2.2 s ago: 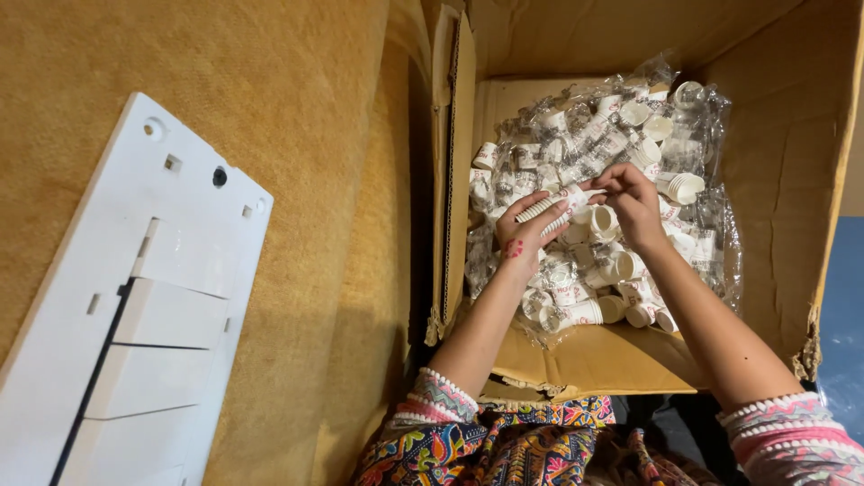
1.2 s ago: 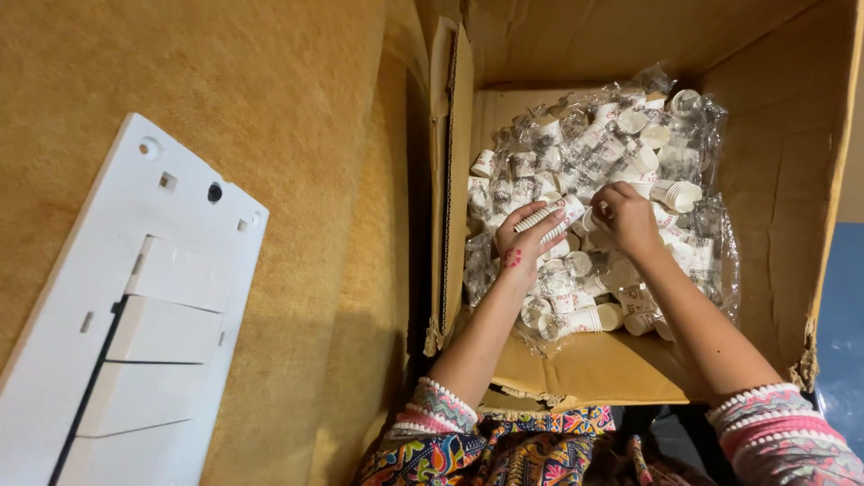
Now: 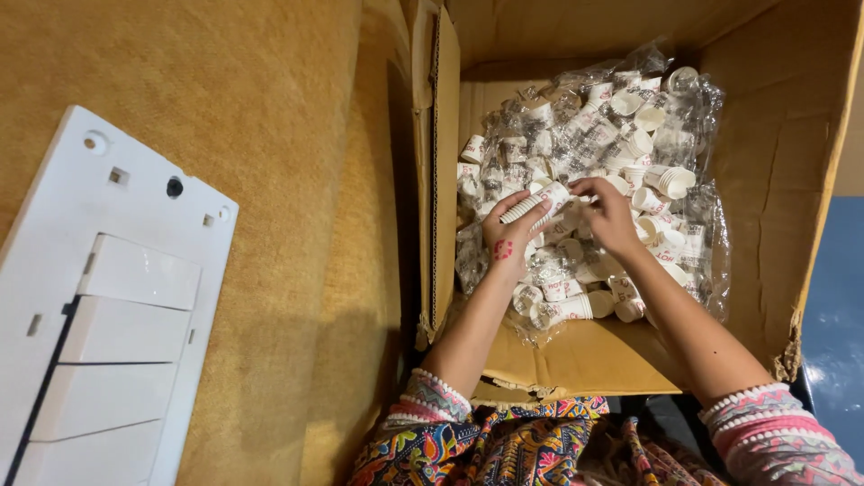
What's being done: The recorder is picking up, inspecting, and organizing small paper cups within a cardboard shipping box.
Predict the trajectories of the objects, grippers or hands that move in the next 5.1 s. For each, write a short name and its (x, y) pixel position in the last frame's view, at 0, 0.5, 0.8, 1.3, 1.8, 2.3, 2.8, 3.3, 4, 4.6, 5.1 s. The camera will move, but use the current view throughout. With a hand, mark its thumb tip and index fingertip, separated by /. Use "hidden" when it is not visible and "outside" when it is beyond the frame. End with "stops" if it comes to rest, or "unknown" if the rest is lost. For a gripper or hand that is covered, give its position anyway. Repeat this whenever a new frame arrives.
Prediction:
stack of white paper cups: (536, 208) (543, 204) (562, 214) (549, 206) (548, 201) (554, 206) (546, 192) (549, 192) (553, 200) (556, 216) (558, 194)
white paper cup with red print: hidden hidden hidden hidden (603, 175) (591, 176) (560, 173) hidden hidden hidden hidden
white paper cup with red print: hidden hidden hidden hidden hidden hidden hidden (583, 215) (571, 183) hidden hidden
left hand: (546, 205)/(531, 194) (550, 202)/(537, 192) (563, 201)/(565, 202) (553, 194)/(548, 192) (554, 195)/(544, 190) (557, 203)/(552, 198) (553, 194)/(543, 189) (558, 194)/(546, 188) (560, 200)/(550, 195) (569, 207)/(561, 205) (566, 180)/(560, 190)
right hand: (582, 213)/(574, 194) (598, 174)/(587, 168) (587, 181)/(578, 167) (573, 223)/(569, 207) (589, 192)/(605, 185) (591, 184)/(601, 168) (589, 226)/(593, 210) (592, 221)/(601, 210) (601, 201)/(595, 190) (603, 204)/(589, 187) (570, 234)/(571, 228)

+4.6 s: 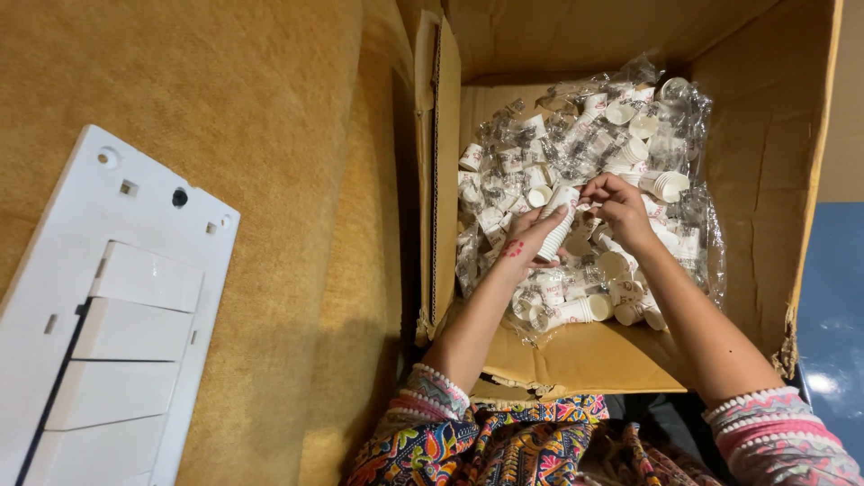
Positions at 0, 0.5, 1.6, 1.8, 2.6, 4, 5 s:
stack of white paper cups: (556, 223) (557, 200) (563, 201) (576, 204) (581, 200) (566, 199) (577, 181)
white paper cup with red print: hidden hidden (609, 154) (612, 162) (599, 183) hidden hidden
left hand: (568, 213)/(561, 212) (565, 187)/(560, 197) (574, 191)/(571, 196) (588, 193)/(582, 193) (596, 205)/(576, 193) (582, 202)/(563, 196) (589, 191)/(570, 171)
right hand: (602, 210)/(589, 194) (571, 241)/(572, 234) (614, 177)/(624, 180) (616, 176)/(626, 175) (618, 176)/(631, 176) (602, 205)/(602, 182) (597, 210)/(600, 201)

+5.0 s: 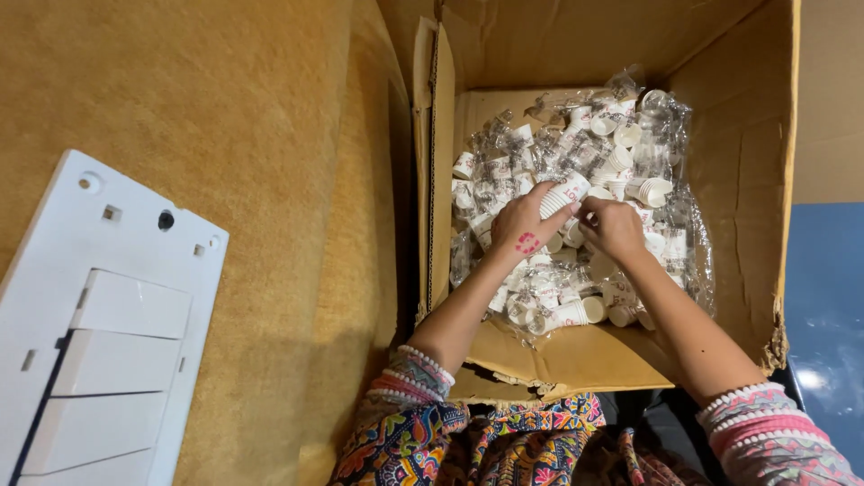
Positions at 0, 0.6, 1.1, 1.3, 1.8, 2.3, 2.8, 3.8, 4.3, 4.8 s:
stack of white paper cups: (562, 197) (564, 197) (555, 198) (552, 191) (553, 195) (554, 203) (548, 217) (550, 218) (555, 214) (551, 206)
white paper cup with red print: (597, 200) (589, 177) (570, 189) hidden hidden hidden hidden hidden hidden hidden
left hand: (574, 207)/(554, 187) (577, 208)/(558, 194) (568, 202)/(551, 189) (564, 190)/(545, 188) (566, 191)/(548, 188) (564, 197)/(547, 195) (569, 203)/(547, 196) (568, 203)/(542, 196) (564, 202)/(544, 201) (559, 191)/(539, 194)
right hand: (583, 224)/(586, 215) (589, 196)/(598, 193) (592, 214)/(592, 204) (595, 204)/(591, 187) (571, 224)/(571, 212) (578, 204)/(585, 205) (602, 206)/(600, 186) (590, 201)/(596, 200) (588, 209)/(588, 201) (574, 232)/(575, 228)

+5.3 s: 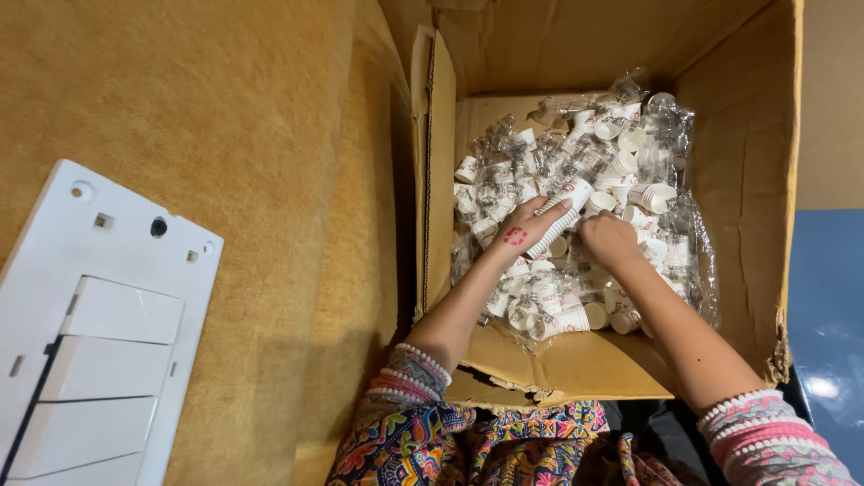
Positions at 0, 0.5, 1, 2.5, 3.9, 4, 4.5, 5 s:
stack of white paper cups: (558, 216) (558, 221) (560, 221) (604, 190) (616, 242) (609, 247) (580, 251) (565, 241)
clear plastic sleeve: hidden hidden hidden (558, 222) (520, 186) (523, 193) (535, 196) (523, 181)
left hand: (569, 204)/(554, 208) (569, 207)/(545, 202) (572, 210)/(562, 215) (577, 238)/(572, 231) (532, 195)/(520, 177) (534, 204)/(523, 182) (532, 218)/(533, 189) (532, 210)/(505, 169)
right hand: (579, 240)/(590, 237) (591, 219)/(590, 202) (608, 200)/(620, 171) (590, 215)/(619, 167) (676, 268)/(602, 214) (670, 278)/(594, 224) (632, 285)/(561, 231) (602, 278)/(556, 219)

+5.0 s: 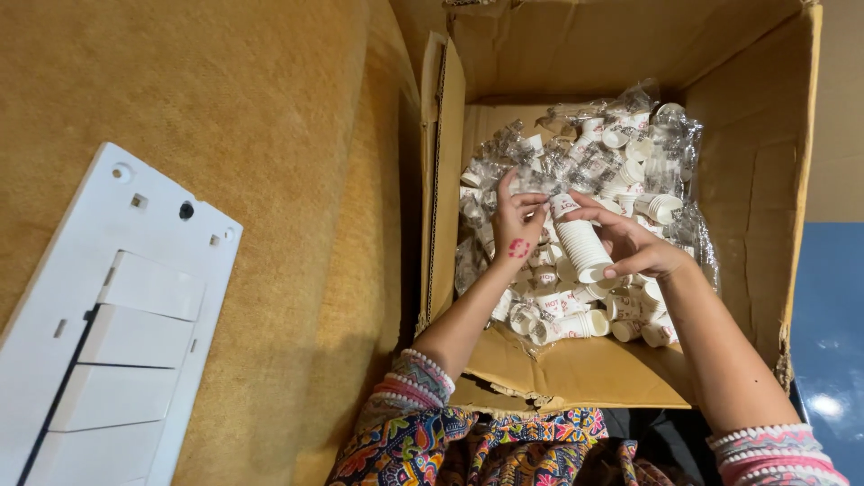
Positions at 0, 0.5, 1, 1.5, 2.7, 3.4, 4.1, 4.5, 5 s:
stack of white paper cups: (578, 239) (543, 243) (546, 240) (553, 228) (566, 227) (555, 229) (571, 205) (576, 199) (541, 202)
clear plastic sleeve: (537, 181) (518, 179) (523, 180) (534, 173) (561, 156) (563, 144) (567, 151) (575, 130) (528, 173)
left hand: (544, 209)/(520, 168) (523, 182)/(511, 182) (539, 200)/(503, 197) (559, 215)/(559, 204) (562, 212)/(562, 221) (534, 177)/(549, 164) (576, 202)/(585, 198) (584, 210)/(581, 209) (551, 183)/(554, 191)
right hand: (613, 276)/(570, 218) (566, 291)/(530, 248) (561, 271)/(545, 228) (566, 250)/(566, 197) (556, 249)/(572, 203) (560, 250)/(572, 214) (569, 227)/(593, 190) (582, 220)/(592, 200) (571, 228)/(579, 198)

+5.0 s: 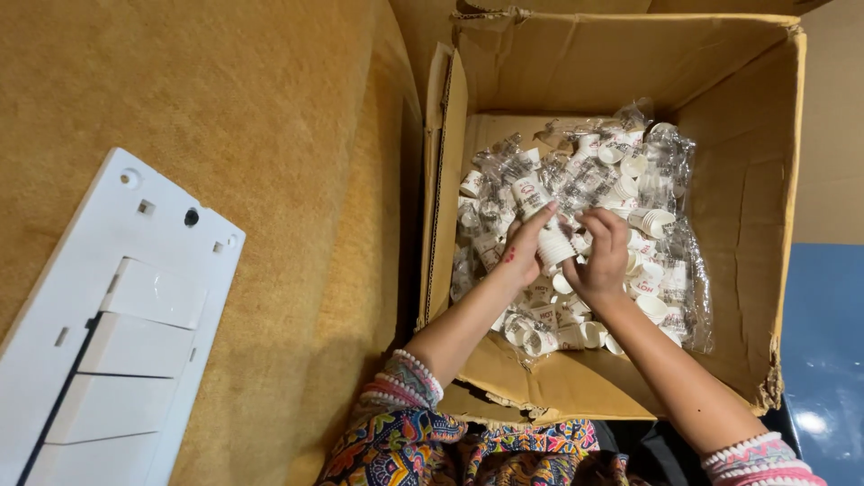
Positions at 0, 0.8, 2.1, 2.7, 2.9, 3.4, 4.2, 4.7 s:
stack of white paper cups: (541, 220) (528, 223) (520, 217) (549, 245) (564, 244) (564, 261) (562, 246) (563, 251)
clear plastic sleeve: (529, 192) (517, 210) (520, 217) (556, 238) (572, 236) (563, 243) (558, 232) (563, 248)
left hand: (551, 202)/(553, 209) (547, 211)/(550, 219) (544, 221)/(530, 223) (568, 238)/(536, 223) (559, 234)/(549, 244) (565, 229)/(561, 234) (556, 231)/(566, 205) (547, 248)/(566, 244)
right hand: (571, 247)/(581, 219) (564, 249)/(575, 222) (564, 243)/(580, 237) (584, 229)/(586, 237) (588, 229)/(594, 233) (583, 239)/(579, 227) (558, 270)/(566, 223) (570, 271)/(568, 232)

